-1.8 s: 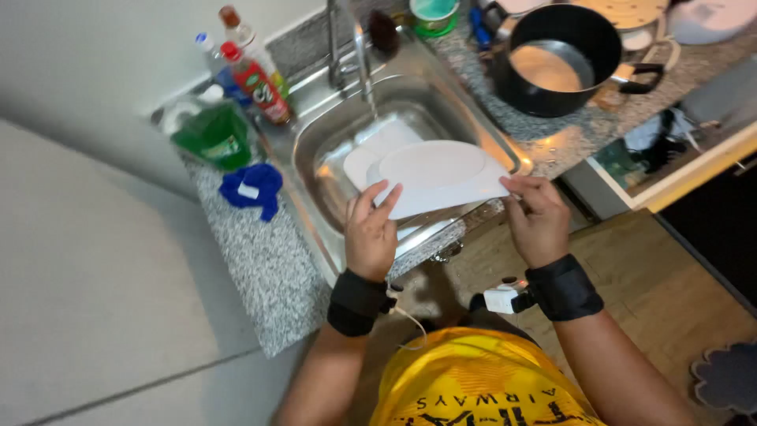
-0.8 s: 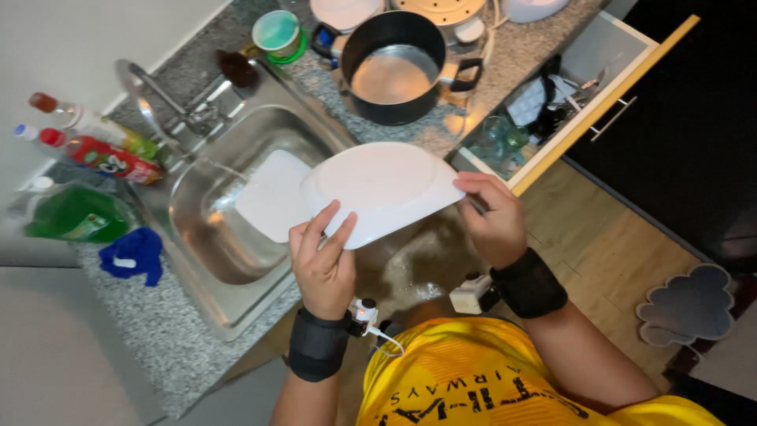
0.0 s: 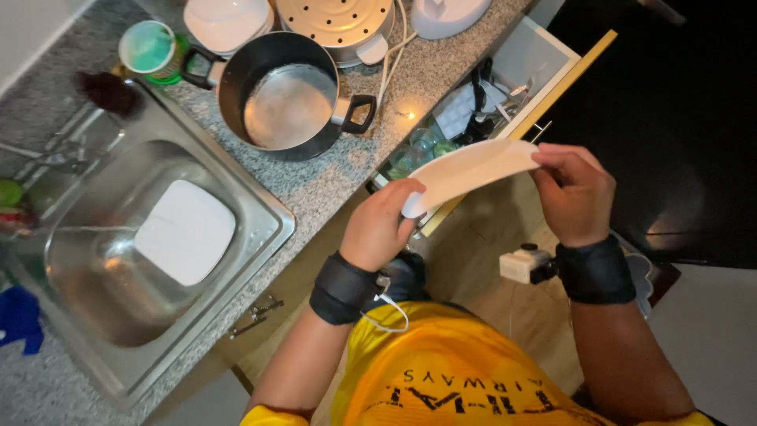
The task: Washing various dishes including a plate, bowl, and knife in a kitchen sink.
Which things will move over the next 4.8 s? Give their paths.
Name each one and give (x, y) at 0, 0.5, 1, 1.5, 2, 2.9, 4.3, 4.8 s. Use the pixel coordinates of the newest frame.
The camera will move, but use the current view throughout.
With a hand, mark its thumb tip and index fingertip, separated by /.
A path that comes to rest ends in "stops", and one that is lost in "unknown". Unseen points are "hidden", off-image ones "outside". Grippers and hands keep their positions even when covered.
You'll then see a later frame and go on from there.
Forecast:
white square plate: (471, 173) (464, 180) (452, 187) (444, 187) (469, 153) (469, 153) (469, 153) hidden
left hand: (416, 213)/(421, 188) (425, 207)/(430, 172) (441, 201)/(433, 192) (451, 199)/(446, 200) (422, 259)/(407, 249) (271, 407)/(259, 399) (143, 288)/(143, 273) (101, 304)/(101, 288)
right hand: (536, 164)/(537, 155) (502, 146)/(501, 136) (489, 156)/(487, 147) (484, 165)/(484, 164) (443, 199)/(437, 192) (285, 320)/(281, 310) (202, 221)/(217, 221) (232, 226)/(249, 234)

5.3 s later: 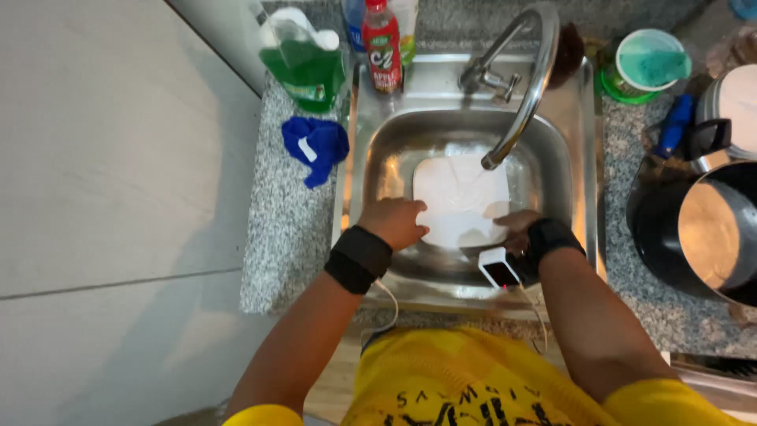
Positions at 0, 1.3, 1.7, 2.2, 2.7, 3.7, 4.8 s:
white square plate: (461, 201) (469, 170) (471, 169) (477, 186) (481, 184) (486, 186) (454, 187)
left hand: (425, 231)/(421, 209) (440, 215)/(437, 193) (471, 169)/(479, 165) (446, 181)/(446, 176) (495, 174)/(494, 166) (491, 171)/(487, 171) (445, 174)/(443, 170)
right hand: (496, 219)/(502, 233) (485, 189)/(484, 183) (489, 171)/(484, 163) (534, 175)/(529, 179) (508, 183)/(508, 169) (515, 168)/(513, 163) (484, 169)/(473, 156)

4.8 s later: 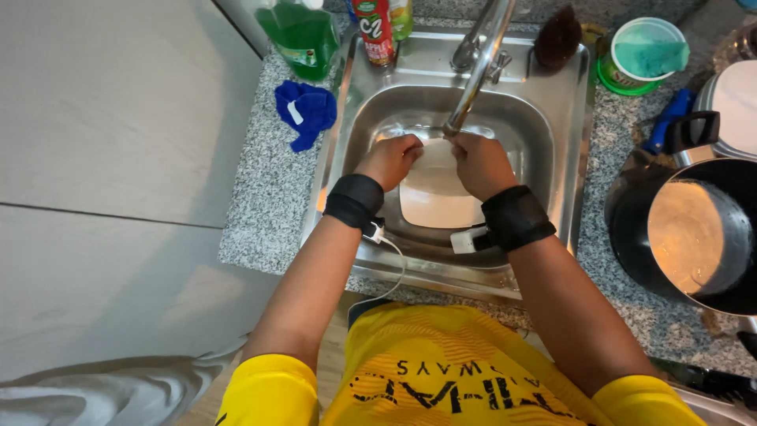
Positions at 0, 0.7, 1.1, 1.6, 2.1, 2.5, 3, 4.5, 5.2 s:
white square plate: (435, 168) (461, 172) (491, 179) (482, 171) (457, 174) (461, 167) (460, 165) (476, 173) (431, 246)
left hand: (420, 151)/(419, 148) (446, 157)/(440, 158) (439, 152)/(443, 143) (466, 146)/(459, 147) (462, 149)/(460, 146) (446, 146)/(442, 144) (443, 145)/(440, 143) (456, 165)/(456, 157) (393, 282)/(398, 279)
right hand: (454, 148)/(446, 134) (493, 162)/(491, 153) (547, 183)/(539, 177) (550, 180)/(557, 165) (474, 163)/(474, 156) (490, 157)/(494, 149) (490, 154)/(493, 146) (515, 179)/(516, 170) (438, 295)/(455, 275)

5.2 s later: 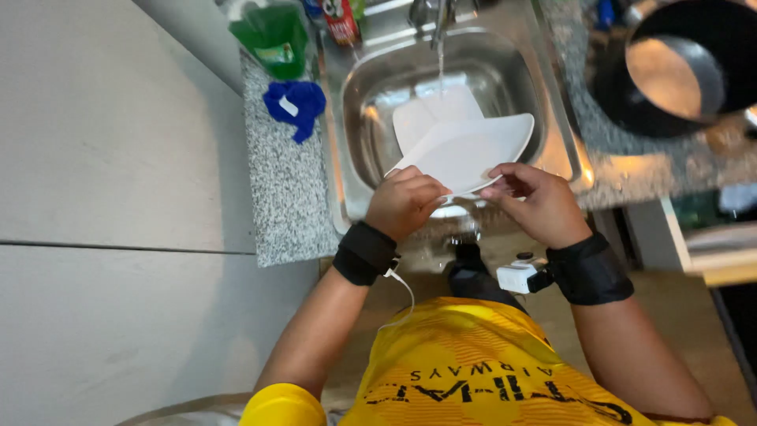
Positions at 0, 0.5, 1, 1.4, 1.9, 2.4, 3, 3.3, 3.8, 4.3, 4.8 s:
white square plate: (464, 154) (488, 203) (712, 286) outside outside outside outside outside (716, 236) (715, 224) (715, 224)
left hand: (442, 201)/(445, 197) (451, 249)/(470, 245) (665, 323)/(680, 318) outside outside outside outside (704, 252)/(698, 249) (678, 260)/(670, 265) (703, 284)/(694, 270) (615, 350)/(602, 335)
right hand: (487, 195)/(493, 174) (515, 258)/(527, 244) (726, 342)/(730, 328) outside outside outside outside outside outside/(745, 248) outside/(753, 243) (695, 275)/(672, 262)

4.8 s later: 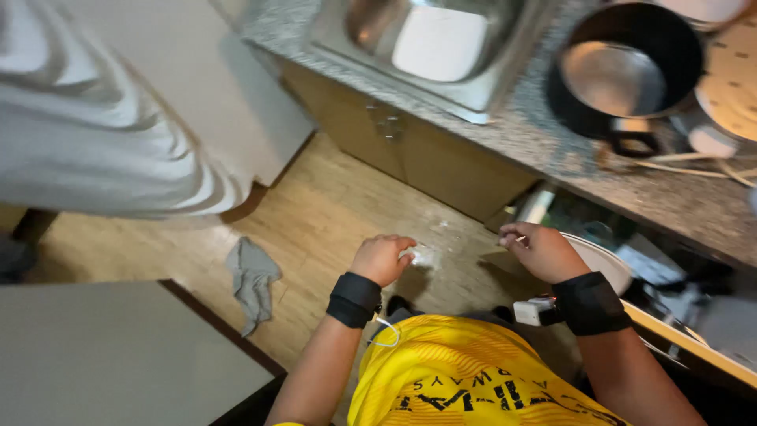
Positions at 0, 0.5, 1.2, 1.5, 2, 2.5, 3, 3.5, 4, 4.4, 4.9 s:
white square plate: (439, 44) (439, 44) (439, 44) (439, 44) (439, 44) (439, 44) (439, 44) (429, 52) (426, 62) (428, 64) (423, 55)
left hand: (411, 257)/(412, 244) (306, 243)/(307, 230) (324, 71)/(325, 63) (344, 47)/(347, 41) (358, 42)/(368, 33) (360, 47)/(372, 42) (387, 41)/(397, 37) (403, 46)/(410, 45) stops
right hand: (506, 240)/(504, 231) (383, 195)/(386, 182) (408, 60)/(411, 54) (430, 47)/(431, 42) (452, 62)/(458, 63) (435, 69)/(435, 79) (442, 46)/(448, 64) (449, 76)/(449, 94) (445, 101)/(450, 115) (443, 104)/(443, 121) (433, 86)/(438, 95)

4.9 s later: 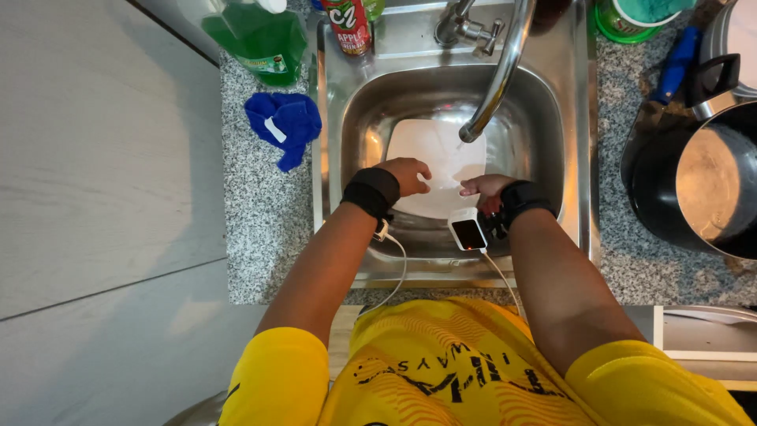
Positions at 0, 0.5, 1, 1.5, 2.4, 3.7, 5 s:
white square plate: (436, 168) (425, 162) (418, 156) (420, 156) (468, 159) (487, 163) (438, 113)
white square plate: hidden hidden hidden hidden (482, 165) (484, 202) (428, 198)
left hand: (427, 191)/(426, 178) (424, 191)/(423, 178) (424, 193)/(424, 178) (424, 195)/(423, 180) (444, 191)/(439, 181) (468, 152)/(463, 143) (356, 148)/(357, 138)
right hand: (460, 190)/(460, 186) (453, 185)/(460, 205) (448, 177)/(448, 182) (455, 182)/(451, 191) (466, 163)/(475, 189) (518, 223)/(529, 220) (488, 108)/(495, 106)

